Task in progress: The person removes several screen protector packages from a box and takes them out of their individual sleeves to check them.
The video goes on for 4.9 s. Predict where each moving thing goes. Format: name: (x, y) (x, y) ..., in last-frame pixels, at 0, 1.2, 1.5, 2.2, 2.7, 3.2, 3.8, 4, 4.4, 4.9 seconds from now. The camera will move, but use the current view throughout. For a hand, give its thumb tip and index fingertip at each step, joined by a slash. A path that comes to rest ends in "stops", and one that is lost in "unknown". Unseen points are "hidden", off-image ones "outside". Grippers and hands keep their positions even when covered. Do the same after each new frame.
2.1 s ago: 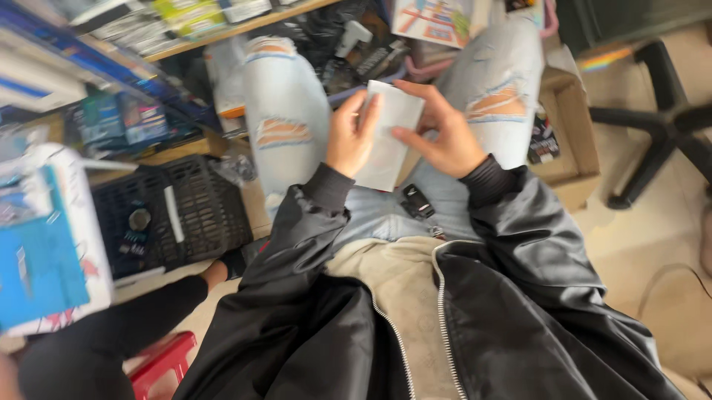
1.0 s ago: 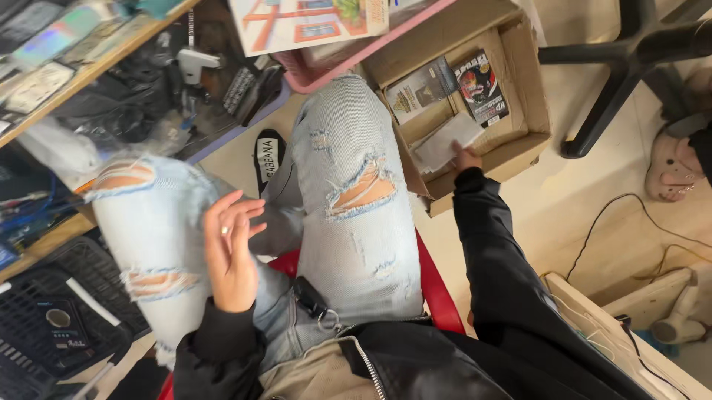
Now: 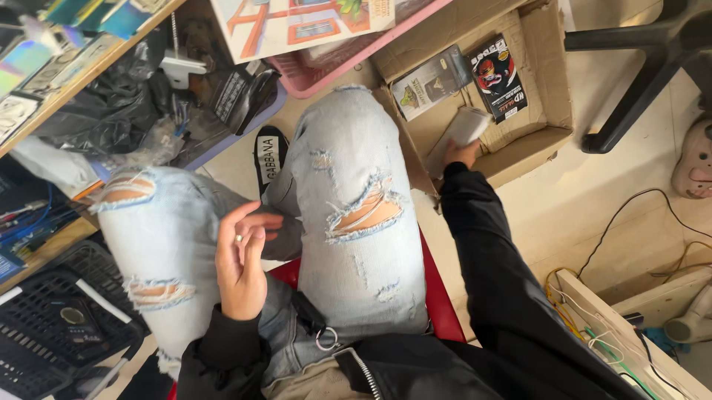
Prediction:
stack of screen protectors in translucent sleeves: (458, 138) (350, 228) (268, 245) (106, 385) (72, 389) (65, 379) outside outside outside (61, 366)
black HD Glass box: (496, 79) (496, 79) (496, 67) (526, 49) (272, 203) (247, 265) (262, 266) (247, 274) (244, 271) (223, 266)
left hand: (258, 228)/(256, 203) (398, 235)/(340, 188) (229, 320)/(231, 253) outside/(25, 337) outside outside outside outside outside outside
right hand: (453, 137)/(472, 138) (475, 87)/(466, 90) (475, 100)/(520, 63) (484, 79)/(538, 38) (259, 274)/(237, 224) (211, 351)/(186, 289) (235, 351)/(209, 290) (214, 357)/(191, 291) (200, 350)/(183, 286) (184, 350)/(153, 291)

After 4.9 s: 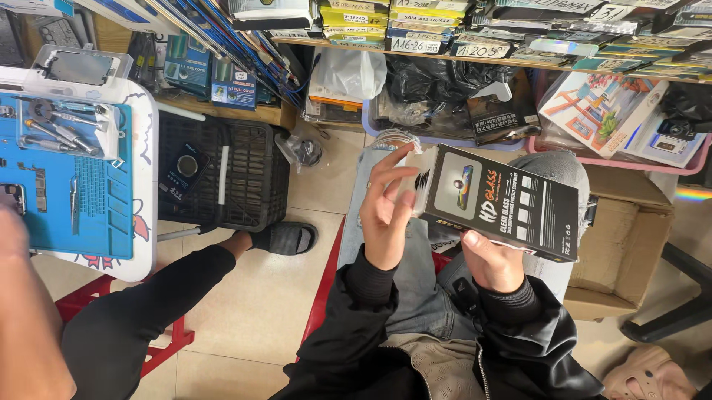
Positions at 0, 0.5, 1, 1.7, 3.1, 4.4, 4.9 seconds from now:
black HD Glass box: (501, 202) (500, 203) (507, 203) (504, 208) (485, 215) (493, 195) (453, 174)
left hand: (413, 192)/(419, 173) (401, 193)/(420, 161) (402, 193)/(414, 153) (416, 202)/(428, 164) (434, 187)/(418, 167) (406, 199)/(411, 174) (406, 194)/(409, 159)
right hand: (458, 231)/(490, 182) (451, 225)/(480, 184) (462, 227)/(490, 191) (461, 245)/(488, 195) (428, 219)/(502, 185) (469, 230)/(476, 178) (504, 173)/(445, 151)

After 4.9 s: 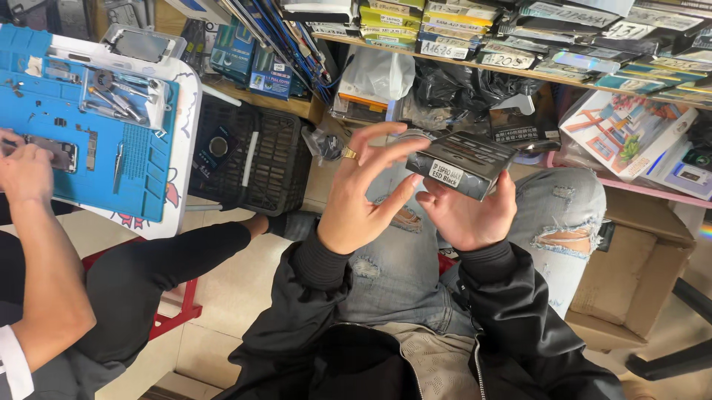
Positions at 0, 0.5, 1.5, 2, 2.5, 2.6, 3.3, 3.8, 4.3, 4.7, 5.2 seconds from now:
black HD Glass box: (465, 163) (426, 143) (306, 13) outside outside outside outside outside outside outside outside
left hand: (419, 174)/(425, 141) (339, 173)/(357, 164) (294, 64)/(287, 59) (302, 28)/(287, 48) (297, 3)/(279, 0) (299, 17)/(283, 3) (302, 20)/(284, 8) (306, 13)/(287, 0) outside outside (349, 11)/outside
right hand: (514, 170)/(461, 144) (419, 175)/(400, 137) (352, 194)/(339, 158) (353, 186)/(339, 163) (354, 185)/(340, 164) (355, 183)/(339, 163) (361, 178)/(347, 161) stops

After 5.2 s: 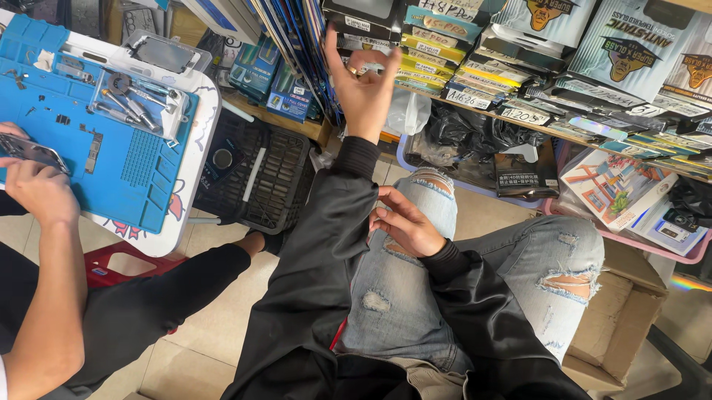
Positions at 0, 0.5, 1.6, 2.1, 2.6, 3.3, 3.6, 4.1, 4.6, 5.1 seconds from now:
silver Anti-Static box: hidden hidden hidden hidden hidden (572, 271) (561, 275) (579, 277) (657, 286) (441, 238)
left hand: (390, 57)/(332, 27) (402, 54)/(335, 27) (393, 45)/(327, 15) (334, 209)/(339, 208) (384, 225)/(392, 219) (432, 246)/(400, 204) (427, 240)/(397, 200) (428, 240)/(395, 201) (447, 213)/(443, 187) (440, 223)/(428, 201)
right hand: (381, 212)/(370, 195) (380, 210)/(372, 198) (383, 209)/(368, 195) (392, 201)/(371, 188) (407, 205)/(387, 191) (605, 287)/(600, 281) (545, 273)/(536, 282) (573, 278)/(564, 283) (670, 306)/(663, 276) (474, 258)/(458, 252)

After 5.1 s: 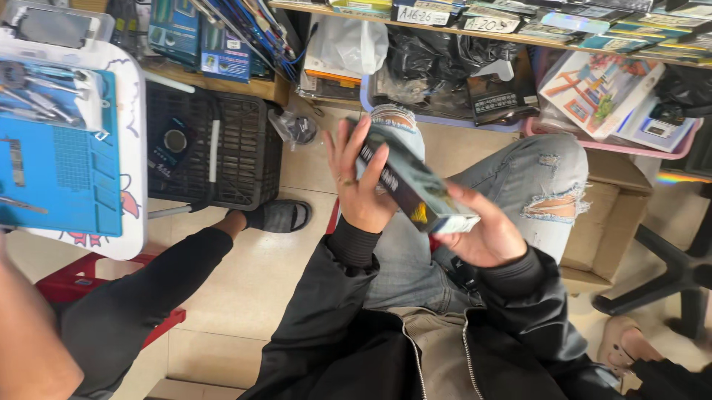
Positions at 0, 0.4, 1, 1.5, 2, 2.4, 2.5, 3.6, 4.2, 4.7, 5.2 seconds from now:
silver Anti-Static box: (412, 178) (413, 182) (409, 174) (414, 175) (433, 185) (430, 208) (434, 208) (395, 144) (431, 123) (449, 124) (467, 145)
stack of screen protectors in white sleeves: hidden hidden hidden hidden hidden hidden hidden (471, 190) (456, 188) (454, 157) (435, 169)
left hand: (410, 162)/(389, 140) (407, 154)/(388, 140) (401, 145)/(382, 131) (395, 145)/(397, 134) (391, 199)/(428, 141) (404, 249)/(438, 185) (412, 251)/(442, 190) (351, 169)/(394, 161) (389, 165)/(395, 146) (398, 169)/(402, 144) (386, 187)/(408, 159)
right hand: (451, 192)/(434, 190) (472, 197)/(457, 186) (451, 206)/(457, 185) (453, 204)/(472, 194) (488, 183)/(484, 206) (466, 177)/(435, 159) (469, 173)/(436, 158) (511, 169)/(498, 142) (492, 163)/(494, 131) (502, 152)/(489, 135) (484, 176)/(483, 159)

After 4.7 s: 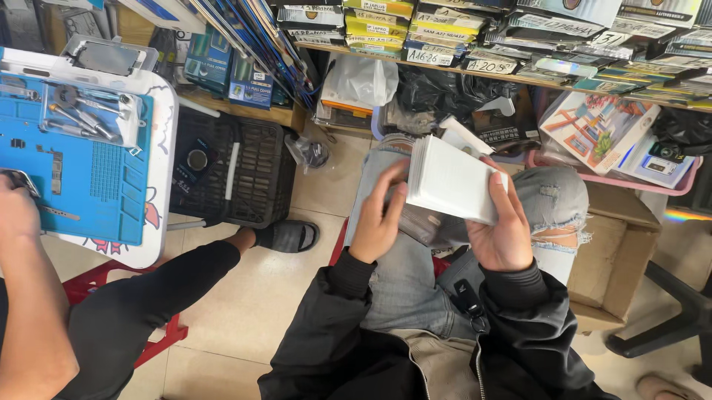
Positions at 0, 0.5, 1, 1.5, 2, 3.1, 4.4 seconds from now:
silver Anti-Static box: (451, 150) (468, 170) (493, 186) (632, 260) (591, 271) hidden hidden
stack of screen protectors in white sleeves: (456, 181) (437, 191) (427, 212) (416, 212) (432, 208) (470, 198) (485, 219)
left hand: (403, 190)/(407, 167) (392, 207)/(412, 182) (409, 206)/(404, 187) (409, 203)/(405, 184) (420, 189)/(425, 183) (461, 215)/(444, 164) (406, 198)/(447, 171)
right hand: (500, 177)/(488, 162) (483, 199)/(482, 183) (504, 203)/(506, 186) (661, 265)/(652, 273) (616, 291)/(596, 295) (476, 214)/(487, 199) (523, 202)/(520, 192)

